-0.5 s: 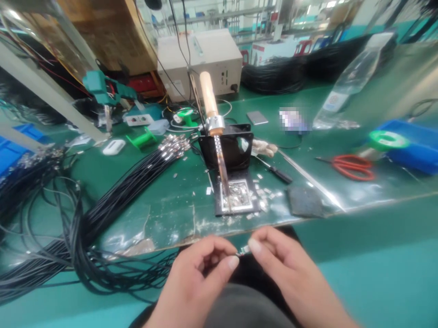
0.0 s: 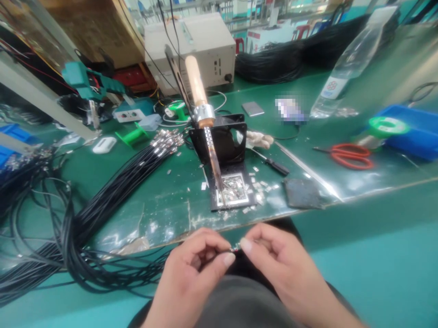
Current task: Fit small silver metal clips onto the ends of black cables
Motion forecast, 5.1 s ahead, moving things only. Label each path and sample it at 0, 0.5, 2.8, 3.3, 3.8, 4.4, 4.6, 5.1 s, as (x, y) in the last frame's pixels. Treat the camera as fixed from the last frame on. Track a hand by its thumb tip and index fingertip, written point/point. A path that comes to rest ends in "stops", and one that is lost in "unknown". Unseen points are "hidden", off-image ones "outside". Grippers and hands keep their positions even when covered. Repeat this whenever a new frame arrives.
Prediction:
black cable with silver connector: (235, 249) (236, 248) hidden hidden (238, 247) (235, 252) (235, 253) (235, 257)

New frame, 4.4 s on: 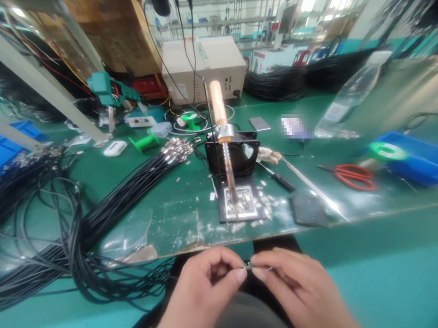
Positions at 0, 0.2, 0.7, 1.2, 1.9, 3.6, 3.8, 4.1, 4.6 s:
black cable with silver connector: (246, 266) (246, 267) (246, 272) (247, 272) (248, 266) (242, 271) (205, 248) (156, 202) (157, 203)
left hand: (246, 270)/(244, 276) (247, 271)/(244, 277) (247, 275)/(246, 278) (248, 274)/(247, 278) (245, 269)/(245, 275) (236, 275)/(239, 286) (200, 252)/(197, 258) (156, 205)/(156, 209) (156, 206)/(158, 210)
right hand: (256, 265)/(252, 268) (256, 266)/(250, 269) (253, 268)/(250, 275) (257, 274)/(252, 280) (253, 260)/(256, 279) (294, 244)/(294, 258) (349, 132)/(338, 146) (303, 127)/(305, 125) (298, 134)/(300, 131)

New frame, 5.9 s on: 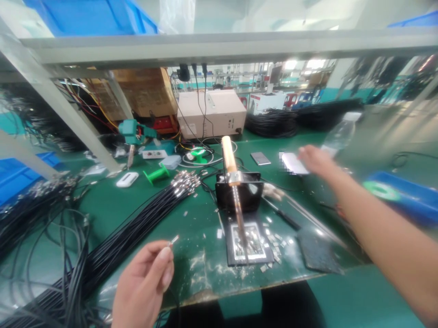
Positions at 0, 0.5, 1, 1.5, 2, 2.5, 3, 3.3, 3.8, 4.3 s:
right hand: (294, 158)/(296, 155) (296, 165)/(297, 163) (296, 164)/(297, 161) (289, 164)/(290, 160) (287, 161)/(288, 158) (294, 157)/(296, 154) (297, 160)/(299, 157) (301, 160)/(303, 158) (295, 168)/(295, 167) (294, 170)/(295, 167)

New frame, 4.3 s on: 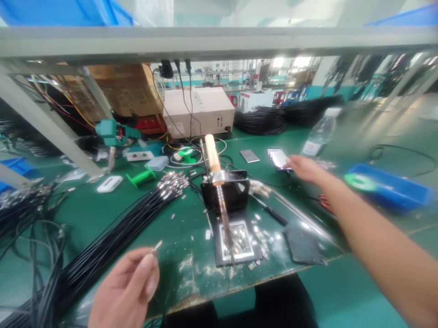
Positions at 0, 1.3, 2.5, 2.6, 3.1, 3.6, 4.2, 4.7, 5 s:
black cable with silver connector: (157, 247) (249, 326) (246, 320) (246, 320) (245, 323) outside (248, 320) (245, 292) (245, 283)
left hand: (156, 254)/(155, 255) outside (245, 323)/outside (245, 322)/outside (243, 326)/outside outside (245, 327)/outside (242, 294)/(236, 310) (242, 284)/(237, 299)

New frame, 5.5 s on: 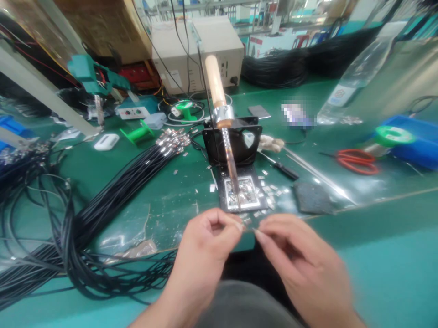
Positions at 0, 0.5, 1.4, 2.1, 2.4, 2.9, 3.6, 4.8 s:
black cable with silver connector: (245, 223) (244, 222) (243, 217) (243, 215) (242, 214) (243, 214) (242, 215) (245, 220)
left hand: (242, 228)/(238, 236) (241, 224)/(238, 233) (240, 220)/(237, 228) (239, 219)/(237, 225) (239, 218)/(237, 224) (238, 218)/(236, 224) (239, 217)/(237, 224) (241, 225)/(239, 233)
right hand: (263, 232)/(259, 238) (257, 227)/(254, 235) (256, 225)/(250, 232) (257, 222)/(250, 230) (256, 221)/(249, 229) (257, 220)/(249, 227) (255, 221)/(249, 228) (258, 222)/(255, 233)

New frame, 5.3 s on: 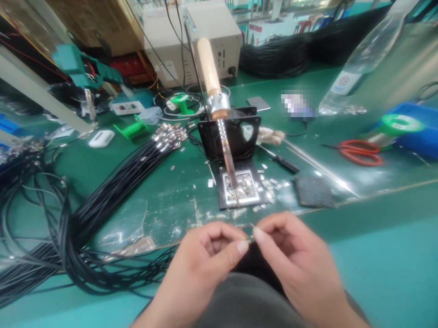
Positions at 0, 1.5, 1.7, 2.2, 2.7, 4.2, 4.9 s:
black cable with silver connector: (249, 240) (250, 243) (250, 244) (250, 250) (247, 252) (249, 248) (248, 245)
left hand: (251, 241)/(249, 247) (241, 251)/(252, 256) (241, 249)/(249, 256) (241, 252)/(250, 265) (234, 254)/(247, 271) (247, 253)/(249, 256) (247, 247)/(247, 257)
right hand: (256, 230)/(258, 239) (255, 230)/(258, 240) (256, 228)/(259, 240) (261, 246)/(246, 247) (270, 255)/(254, 265) (250, 238)/(260, 259) (250, 237)/(259, 257)

